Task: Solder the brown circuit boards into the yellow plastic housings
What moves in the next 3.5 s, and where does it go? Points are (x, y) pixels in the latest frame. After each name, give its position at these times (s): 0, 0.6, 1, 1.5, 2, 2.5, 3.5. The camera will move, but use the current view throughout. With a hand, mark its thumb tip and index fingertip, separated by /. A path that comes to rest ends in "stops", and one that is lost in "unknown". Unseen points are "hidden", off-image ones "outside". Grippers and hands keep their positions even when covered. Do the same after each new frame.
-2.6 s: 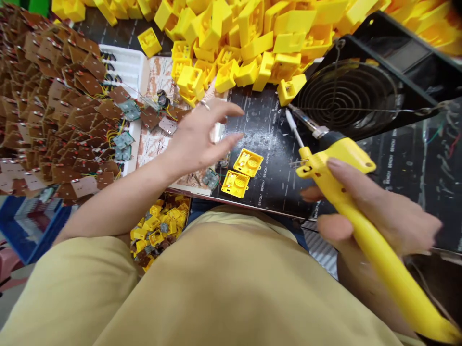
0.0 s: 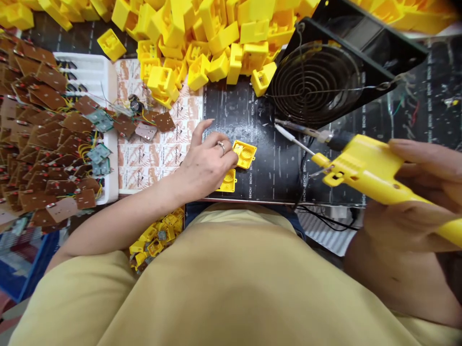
yellow soldering gun: (375, 175) (369, 180) (335, 192) (315, 197) (305, 203) (304, 200) (333, 183)
left hand: (233, 159)/(227, 165) (231, 153)/(228, 156) (227, 152)/(226, 161) stops
right hand: (390, 204)/(404, 144) (350, 180)/(406, 154) (313, 194)/(340, 165) (294, 203)/(308, 193) (285, 205)/(301, 208) (284, 203)/(298, 206) (311, 184)/(342, 154)

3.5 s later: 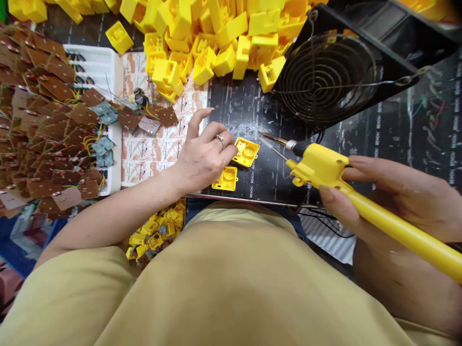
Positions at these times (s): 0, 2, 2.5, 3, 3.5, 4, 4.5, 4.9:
yellow soldering gun: (339, 185) hidden (291, 146) (291, 159) (269, 164) (230, 173) (218, 169) (244, 164)
yellow plastic housing: hidden (217, 136) (186, 171) (190, 154) (189, 166) (177, 176) (177, 179) (191, 183)
yellow plastic housing: hidden (229, 157) (229, 157) (233, 177) (224, 179) (218, 182) (204, 181) (214, 185)
yellow plastic housing: hidden (276, 151) (271, 159) (267, 174) (250, 182) (247, 182) (243, 183) (240, 184)
left hand: (231, 146)/(229, 158) (232, 144)/(224, 120) (201, 156)/(197, 139) (246, 202)/(218, 167) (206, 173)/(202, 152) (185, 181)/(187, 159) (188, 186)/(189, 160) (197, 167)/(194, 142)

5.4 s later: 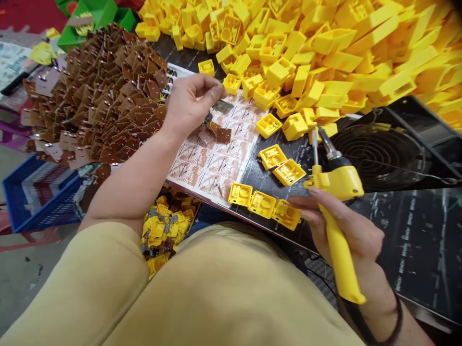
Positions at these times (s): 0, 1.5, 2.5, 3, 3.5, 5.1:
yellow soldering gun: (334, 207) (323, 251) (323, 247) (323, 245) (327, 235) hidden
small green circuit board with wires: (224, 107) hidden hidden hidden (222, 184) (222, 184)
left hand: (230, 90)/(223, 97) (236, 185)/(234, 189) (233, 188)/(232, 191) (233, 188)/(231, 191) (205, 171)/(205, 172) (239, 185)/(237, 187)
right hand: (298, 208)/(302, 190) (312, 254)/(319, 235) unknown

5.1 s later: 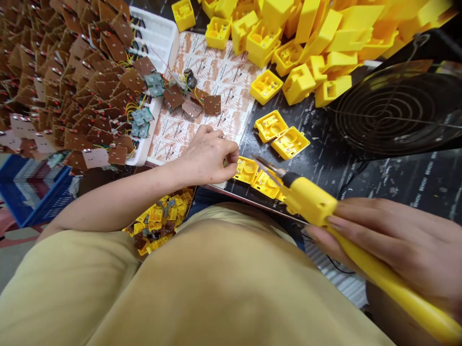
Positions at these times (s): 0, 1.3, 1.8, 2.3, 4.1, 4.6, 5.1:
yellow soldering gun: hidden hidden hidden (381, 159) (334, 238) (353, 245) (364, 246)
brown circuit board: (212, 104) (212, 104) (212, 79) (279, 168) hidden hidden hidden
left hand: (231, 164)/(230, 166) (232, 168)/(231, 170) (216, 80)/(212, 82) (261, 166)/(281, 154) (256, 166)/(250, 171) (257, 166)/(252, 170) (256, 168)/(253, 175)

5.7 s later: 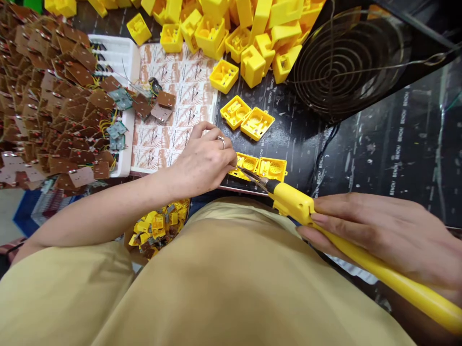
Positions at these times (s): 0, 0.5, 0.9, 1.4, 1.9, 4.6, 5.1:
yellow soldering gun: (314, 216) (338, 209) (305, 180) (275, 153) (289, 148) (324, 213) (340, 211)
yellow plastic housing: (245, 166) (245, 166) (246, 167) (221, 158) (221, 157) hidden hidden
yellow plastic housing: (272, 170) (272, 170) (272, 170) (253, 170) (248, 168) stops
brown circuit board: (166, 99) (166, 99) (166, 99) (166, 99) (134, 59) hidden hidden
left hand: (232, 162)/(226, 169) (235, 162)/(225, 170) (238, 166)/(242, 156) (215, 157)/(216, 123) (107, 20)/(130, 38) (238, 154)/(234, 159) (235, 158)/(231, 161)
right hand: (304, 226)/(309, 227) (330, 224)/(333, 216) unknown

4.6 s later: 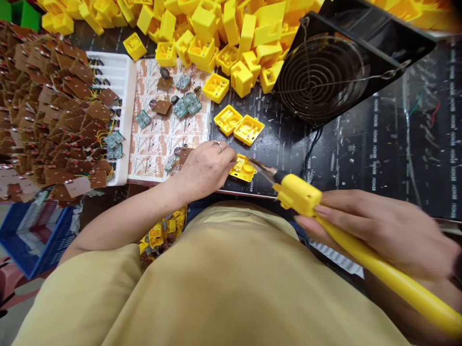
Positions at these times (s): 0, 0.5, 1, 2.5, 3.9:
yellow soldering gun: (314, 210) (327, 206) (345, 182) (323, 209) (309, 127)
left hand: (233, 158)/(229, 163) (230, 162)/(227, 165) (225, 164)/(224, 160) (233, 159)/(229, 167) (226, 123)/(242, 114)
right hand: (299, 214)/(309, 212) (316, 216)/(330, 188) (305, 204)/(302, 177) (307, 216)/(316, 207) (267, 153)/(268, 136)

